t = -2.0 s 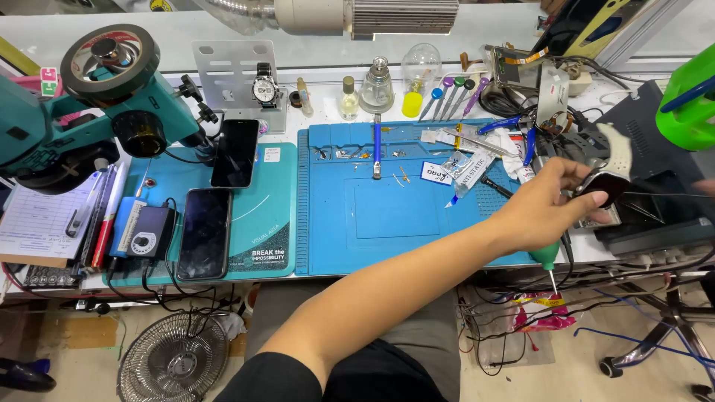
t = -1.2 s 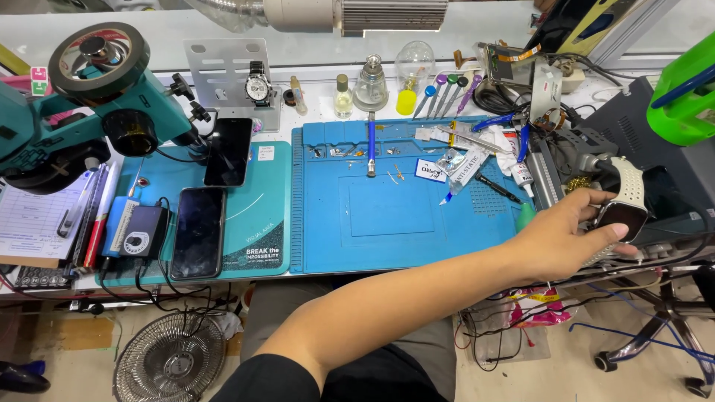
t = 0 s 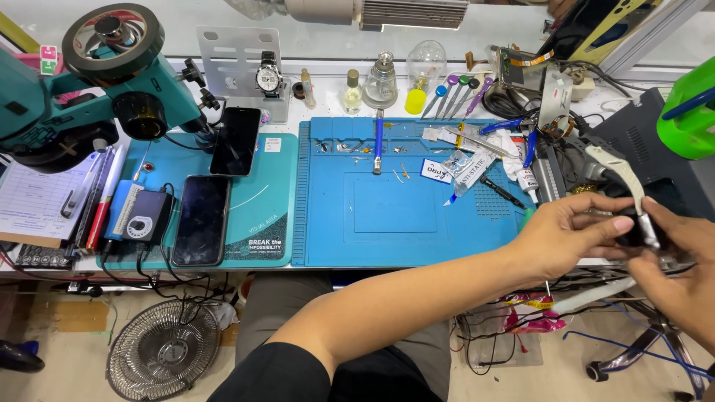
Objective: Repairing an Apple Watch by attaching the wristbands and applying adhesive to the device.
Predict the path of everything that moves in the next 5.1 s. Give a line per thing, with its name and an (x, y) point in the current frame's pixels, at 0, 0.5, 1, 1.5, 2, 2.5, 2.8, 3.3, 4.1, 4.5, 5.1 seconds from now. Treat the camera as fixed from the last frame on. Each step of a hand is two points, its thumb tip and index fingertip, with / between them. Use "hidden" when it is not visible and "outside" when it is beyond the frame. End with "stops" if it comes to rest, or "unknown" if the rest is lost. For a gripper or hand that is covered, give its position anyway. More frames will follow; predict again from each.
smartwatch with white perforated band: (641, 229) (614, 197) (373, 210) (367, 210) (373, 215) (374, 212) (375, 220) (372, 224) (370, 215) (371, 210) (373, 206)
left hand: (625, 226)/(632, 208) (530, 216)/(536, 204) (367, 204)/(382, 202) (354, 203)/(372, 202) (368, 210)/(377, 203) (364, 209)/(376, 190) (377, 216)/(388, 210) (373, 215)/(382, 212) (377, 202)/(383, 197) stops
right hand: (645, 257)/(646, 205) (600, 201)/(627, 162) (381, 227)/(376, 214) (377, 224)/(383, 203) (384, 229)/(389, 211) (383, 218)/(389, 204) (380, 217)/(379, 208) (374, 215)/(379, 208) (379, 207)/(378, 198) (380, 207)/(375, 197) (384, 203)/(375, 190)

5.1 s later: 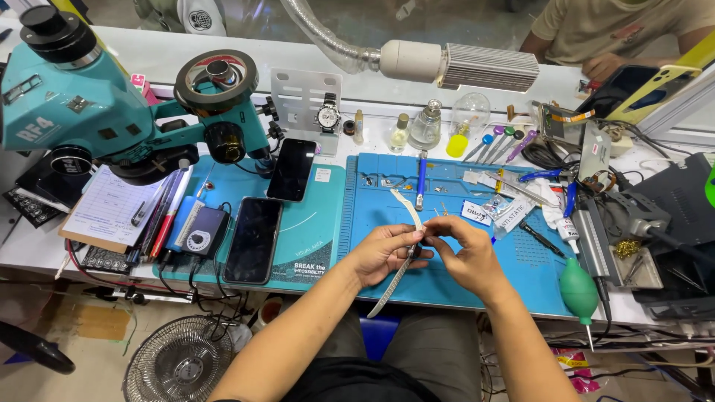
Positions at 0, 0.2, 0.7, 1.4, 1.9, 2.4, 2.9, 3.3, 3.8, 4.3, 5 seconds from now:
left hand: (423, 234)/(428, 233) (423, 237)/(428, 234) (428, 232)/(429, 230) (429, 230)/(425, 222) (429, 226)/(422, 215) (428, 226)/(425, 213) (435, 239)/(426, 218) (436, 247)/(424, 222) (417, 226)/(408, 205) (419, 224)/(419, 206) (414, 222)/(428, 216)
right hand: (430, 239)/(424, 226) (431, 240)/(423, 229) (426, 243)/(426, 223) (426, 239)/(426, 212) (425, 244)/(428, 212) (432, 245)/(432, 214) (434, 246)/(445, 219) (436, 245)/(444, 224) (434, 241)/(433, 234) stops

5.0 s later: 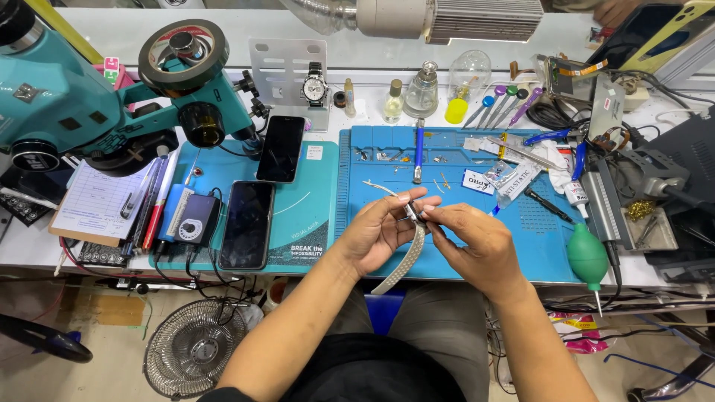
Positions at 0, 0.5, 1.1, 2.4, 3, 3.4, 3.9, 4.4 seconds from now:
smartwatch with white perforated band: (413, 211) (416, 212) (419, 209) (434, 219) (432, 209) stops
left hand: (407, 198)/(423, 191) (407, 199)/(426, 192) (414, 204)/(418, 180) (450, 232)/(457, 199) (432, 232)/(424, 183) (416, 207)/(419, 202) (423, 209)/(423, 189) (431, 211)/(434, 194)
right hand: (428, 220)/(420, 213) (433, 220)/(424, 212) (438, 219)/(435, 205) (442, 226)/(449, 179) (438, 223)/(457, 186) (429, 223)/(436, 205) (430, 225)/(428, 205) (435, 225)/(424, 208)

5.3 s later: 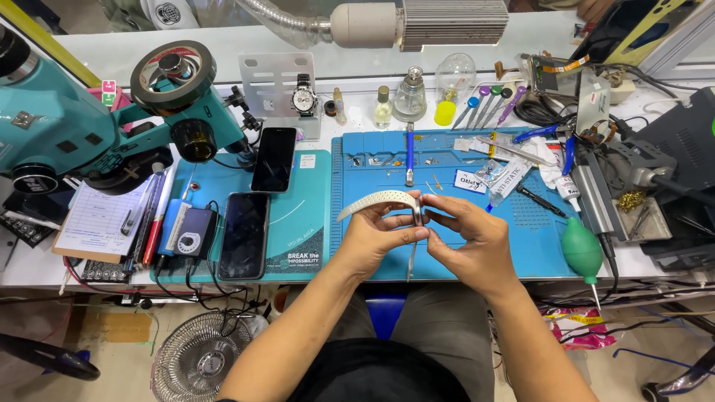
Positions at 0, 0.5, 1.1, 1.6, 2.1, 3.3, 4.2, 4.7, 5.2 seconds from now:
smartwatch with white perforated band: (419, 216) (420, 220) (423, 221) (424, 220) (424, 220) (409, 199) (418, 205) stops
left hand: (427, 235)/(419, 199) (431, 243)/(419, 211) (433, 239)/(422, 206) (435, 238)/(421, 203) (439, 241)/(422, 207) (424, 219)/(411, 180) (428, 231)/(421, 189) (428, 230)/(420, 187) (427, 226)/(418, 183)
right hand: (424, 228)/(426, 196) (426, 227)/(424, 201) (428, 221)/(426, 213) (428, 220)/(427, 215) (436, 221)/(432, 218) unknown

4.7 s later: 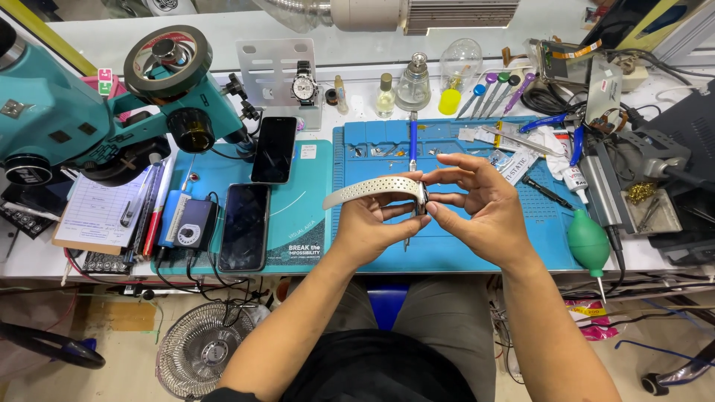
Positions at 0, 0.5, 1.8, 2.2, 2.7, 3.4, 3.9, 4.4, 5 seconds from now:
left hand: (430, 223)/(422, 180) (429, 219)/(421, 176) (425, 214)/(410, 173) (421, 216)/(403, 178) (421, 214)/(399, 180) (427, 217)/(406, 182) (428, 211)/(406, 172) (430, 222)/(411, 173) (433, 224)/(416, 173)
right hand: (429, 206)/(440, 156) (430, 205)/(442, 154) (431, 205)/(455, 147) (429, 210)/(460, 153) (429, 214)/(468, 155) (439, 214)/(481, 159) (445, 203)/(481, 156) (438, 218)/(477, 168) (459, 220)/(505, 164)

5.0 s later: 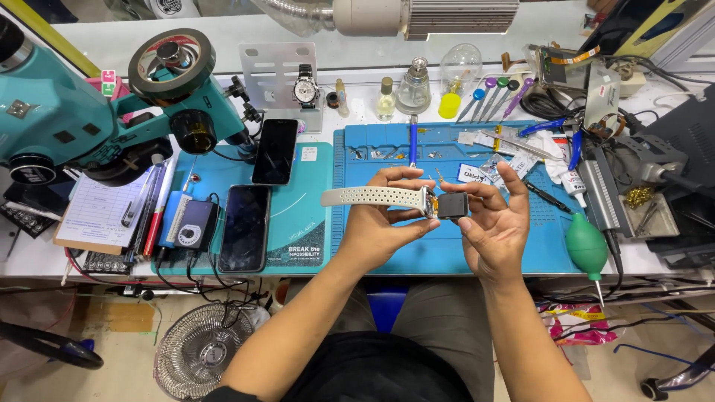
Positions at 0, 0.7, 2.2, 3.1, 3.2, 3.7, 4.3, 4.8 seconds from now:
smartwatch with white perforated band: (431, 203) (434, 197) (418, 185) (434, 180) (431, 180) (432, 188) (432, 190) (429, 194)
left hand: (435, 224)/(418, 174) (439, 219)/(424, 167) (417, 190)/(417, 161) (428, 176)/(423, 169) (419, 163)/(426, 170) (422, 163)/(426, 185) (417, 170)/(422, 184) (416, 178)/(418, 186)
right hand: (460, 221)/(505, 166) (464, 213)/(498, 163) (451, 191)/(456, 152) (438, 193)/(436, 176) (440, 194)/(439, 176) (441, 195)/(439, 182) (444, 196)/(435, 189) (441, 200)/(432, 193)

